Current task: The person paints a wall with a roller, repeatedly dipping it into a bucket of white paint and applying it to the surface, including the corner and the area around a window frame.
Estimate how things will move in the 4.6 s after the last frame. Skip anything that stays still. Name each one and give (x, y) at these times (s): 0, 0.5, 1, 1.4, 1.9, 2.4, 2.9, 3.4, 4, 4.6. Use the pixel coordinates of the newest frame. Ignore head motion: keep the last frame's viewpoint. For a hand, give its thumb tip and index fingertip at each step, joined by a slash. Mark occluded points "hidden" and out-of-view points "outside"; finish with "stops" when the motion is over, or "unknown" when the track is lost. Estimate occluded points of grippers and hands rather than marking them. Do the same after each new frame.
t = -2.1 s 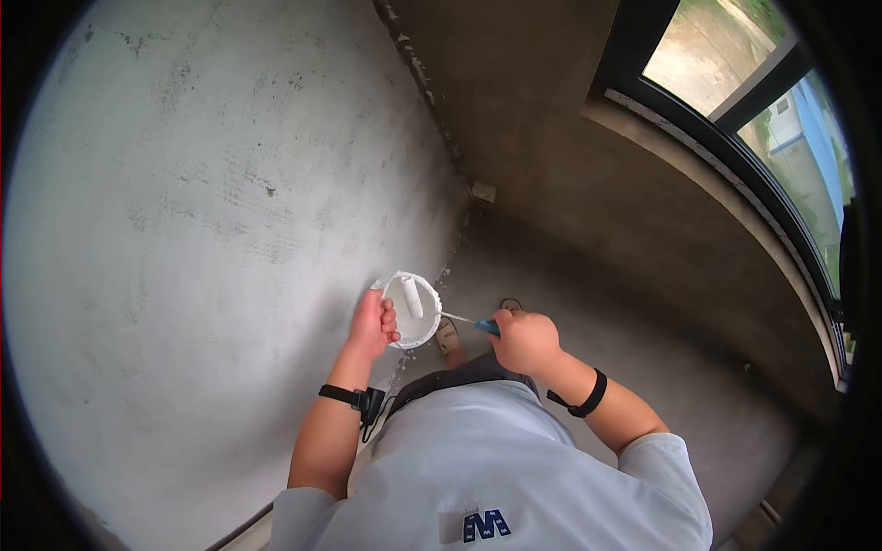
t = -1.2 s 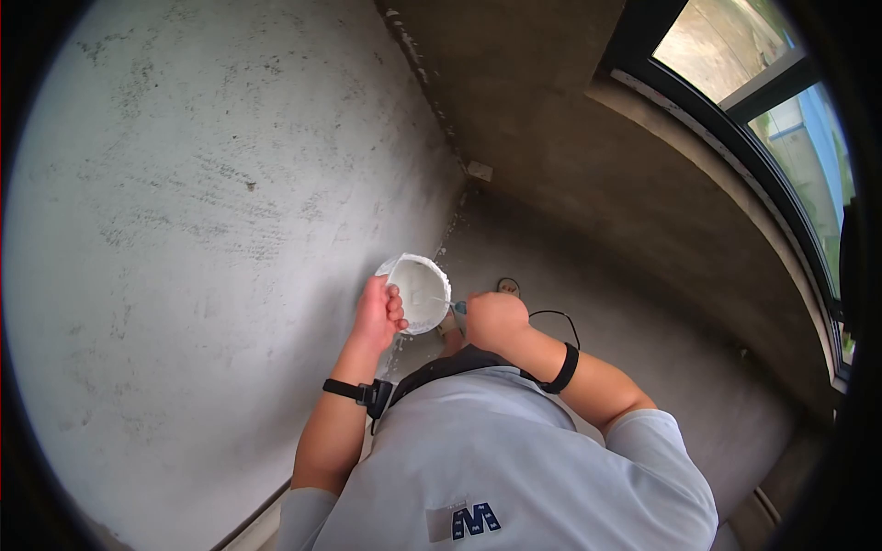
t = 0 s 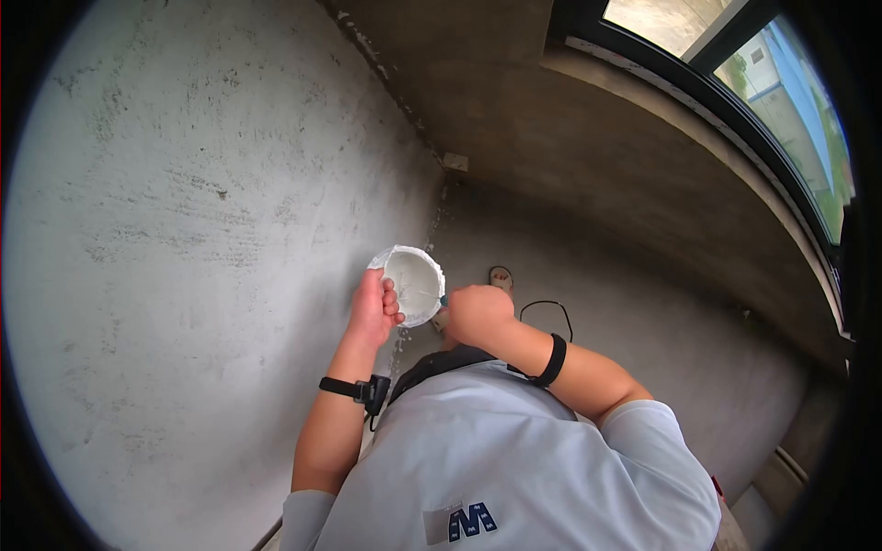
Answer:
small white paint bucket: (409, 285) (406, 290) (402, 296) (382, 302) (386, 299) (385, 304) (384, 305) (367, 327) (365, 333) (376, 320)
paint roller with blue handle: (429, 296) (438, 301) (437, 311) (420, 308) (428, 294) (424, 277) (430, 262) outside hidden hidden
left hand: (380, 268)/(387, 287) (375, 266)/(381, 284) (367, 267)/(372, 286) (361, 257)/(366, 279) (364, 258)/(371, 282) (364, 259)/(371, 283) (350, 265)/(359, 289) (344, 291)/(349, 310) (337, 304)/(343, 321) (357, 284)/(360, 303)
right hand: (464, 321)/(465, 316) (481, 329)/(486, 315) (492, 341)/(497, 334) (482, 341)/(489, 330) (487, 335)/(494, 325) (489, 326)/(493, 313) (499, 322)/(504, 303) (513, 74)/(522, 26) unknown

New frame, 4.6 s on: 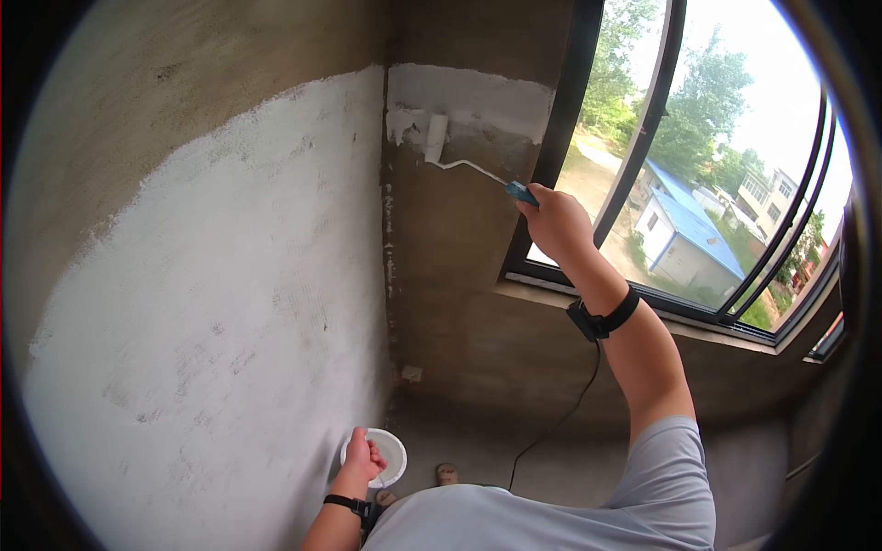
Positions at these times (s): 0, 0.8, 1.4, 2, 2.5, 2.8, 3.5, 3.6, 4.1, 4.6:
small white paint bucket: (380, 457) (393, 449) (384, 450) (373, 454) (376, 452) (380, 451) (400, 443) (399, 444) (383, 446) (379, 448)
paint roller with blue handle: (474, 167) (564, 195) (483, 170) (414, 166) (424, 164) (483, 176) (569, 197) (567, 190) (491, 157) (417, 144)
left hand: (366, 430)/(368, 443) (382, 420)/(382, 433) (372, 424)/(373, 437) (363, 429)/(364, 442) (361, 428)/(363, 440) (368, 426)/(369, 438) (386, 418)/(384, 430) (385, 418)/(384, 429) (372, 420)/(372, 432) (362, 423)/(363, 435)
right hand: (525, 204)/(530, 194) (611, 240)/(616, 228) (537, 204)/(544, 200) (458, 200)/(469, 209) (465, 185)/(465, 199) (529, 213)/(526, 226) (608, 239)/(602, 251) (607, 231)/(601, 244) (536, 191)/(535, 206) (452, 167)/(457, 181)

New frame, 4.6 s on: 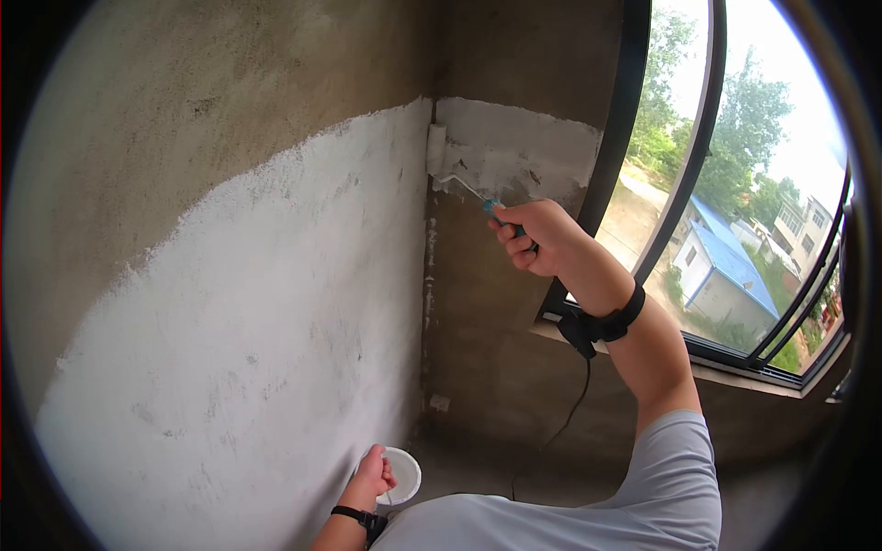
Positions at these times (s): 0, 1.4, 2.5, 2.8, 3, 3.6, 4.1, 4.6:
paint roller with blue handle: (463, 186) (573, 237) (491, 223) (557, 251) (582, 264) (543, 250) (454, 224) (470, 235)
left hand: (384, 450)/(383, 462) (400, 449)/(399, 460) (394, 456)/(391, 465) (400, 450)/(397, 461) (403, 450)/(400, 461) (397, 452)/(395, 464) (388, 456)/(392, 464) (386, 454)/(389, 460)
right hand: (497, 211)/(501, 226) (608, 286)/(602, 299) (519, 263)/(522, 273) (591, 299)/(590, 311) (616, 314)/(614, 326) (577, 299)/(577, 311) (485, 265)/(488, 276) (505, 281)/(505, 291)

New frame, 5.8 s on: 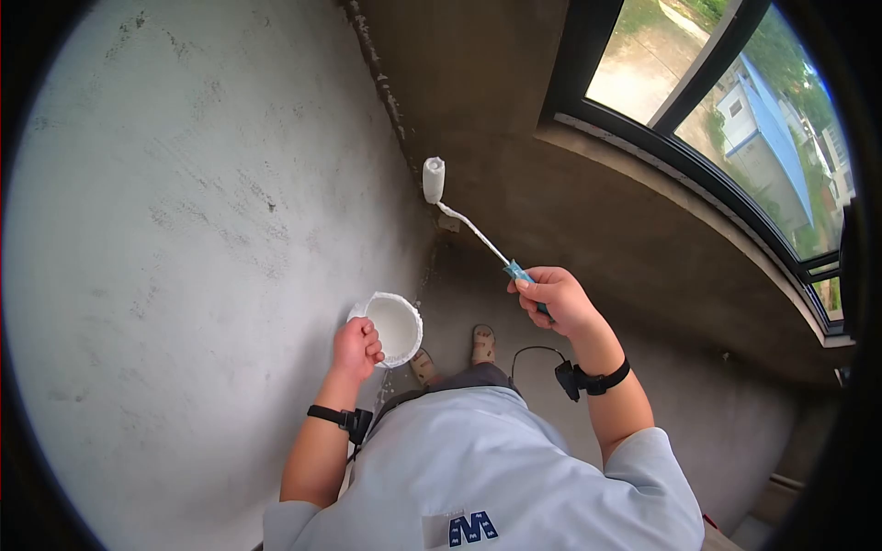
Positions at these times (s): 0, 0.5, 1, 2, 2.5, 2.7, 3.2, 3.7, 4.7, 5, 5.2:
paint roller with blue handle: (470, 225) (432, 307) (413, 326) (412, 329) (415, 330) (413, 330) (411, 329) (413, 335) stops
right hand: (522, 279)/(516, 289) (479, 330)/(485, 349) (458, 352)/(464, 348) (453, 363)/(453, 344) (462, 356)/(467, 346) (455, 359)/(463, 348) (452, 362)/(452, 351) (450, 364)/(453, 351) (457, 364)/(457, 355) (458, 370)/(460, 359) (467, 361)/(467, 349)

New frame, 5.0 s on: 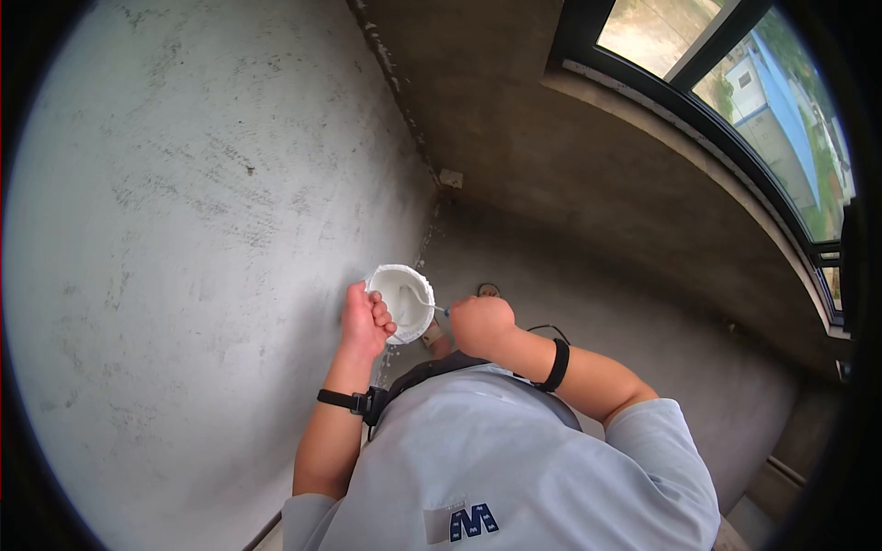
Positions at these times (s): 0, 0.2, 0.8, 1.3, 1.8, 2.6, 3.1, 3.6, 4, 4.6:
small white paint bucket: (400, 303) (396, 304) (381, 301) (377, 304) (368, 296) (368, 295) (371, 313) (370, 322) (363, 326) (363, 326)
paint roller with blue handle: (422, 302) (422, 299) (417, 285) (414, 251) (411, 261) (415, 199) outside outside outside outside
left hand: (363, 281)/(373, 300) (360, 282)/(369, 300) (349, 275)/(356, 292) (350, 272)/(357, 290) (347, 265)/(355, 282) (351, 263)/(358, 281) (356, 281)/(358, 298) (361, 294)/(360, 307) (355, 297)/(353, 311) (355, 300)/(352, 311)
right hand: (465, 338)/(467, 326) (475, 328)/(474, 315) (483, 319)/(487, 307) (483, 305)/(487, 289) (478, 308)/(483, 292) (474, 271)/(486, 258) (440, 114)/(462, 92) (283, 29)/outside (276, 13)/outside (316, 73)/(320, 78)

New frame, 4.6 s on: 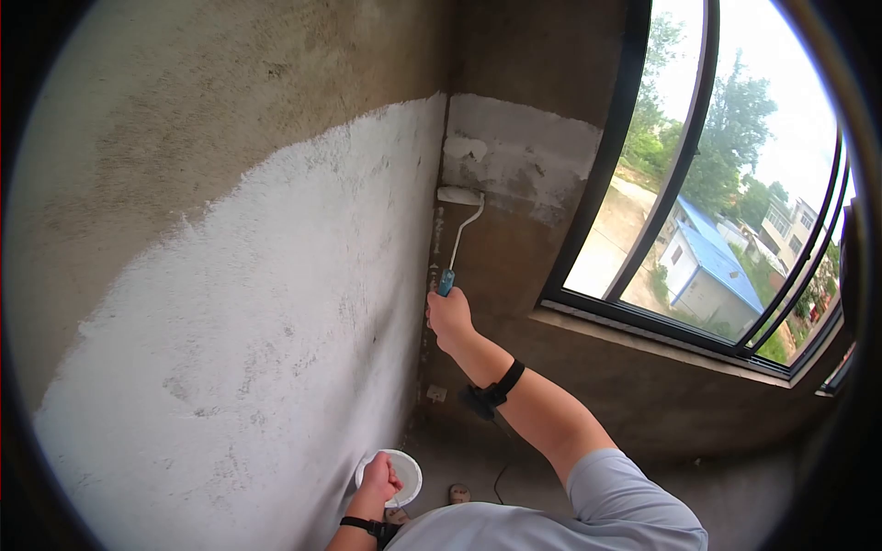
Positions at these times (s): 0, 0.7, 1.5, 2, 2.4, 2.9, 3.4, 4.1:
paint roller with blue handle: (462, 227) (461, 261) (497, 229) (472, 216) (503, 222) (569, 246) (499, 220) (528, 230)
left hand: (389, 457)/(386, 465) (386, 461)/(384, 468) (380, 453)/(380, 462) (370, 452)/(379, 465) (368, 448)/(382, 463) stops
right hand: (431, 293)/(432, 296) (446, 323)/(450, 329) (539, 279)/(547, 276) (519, 255)/(526, 252) (557, 262)/(563, 260) (615, 292)/(620, 282) (553, 266)/(560, 262) (578, 274)/(583, 266)

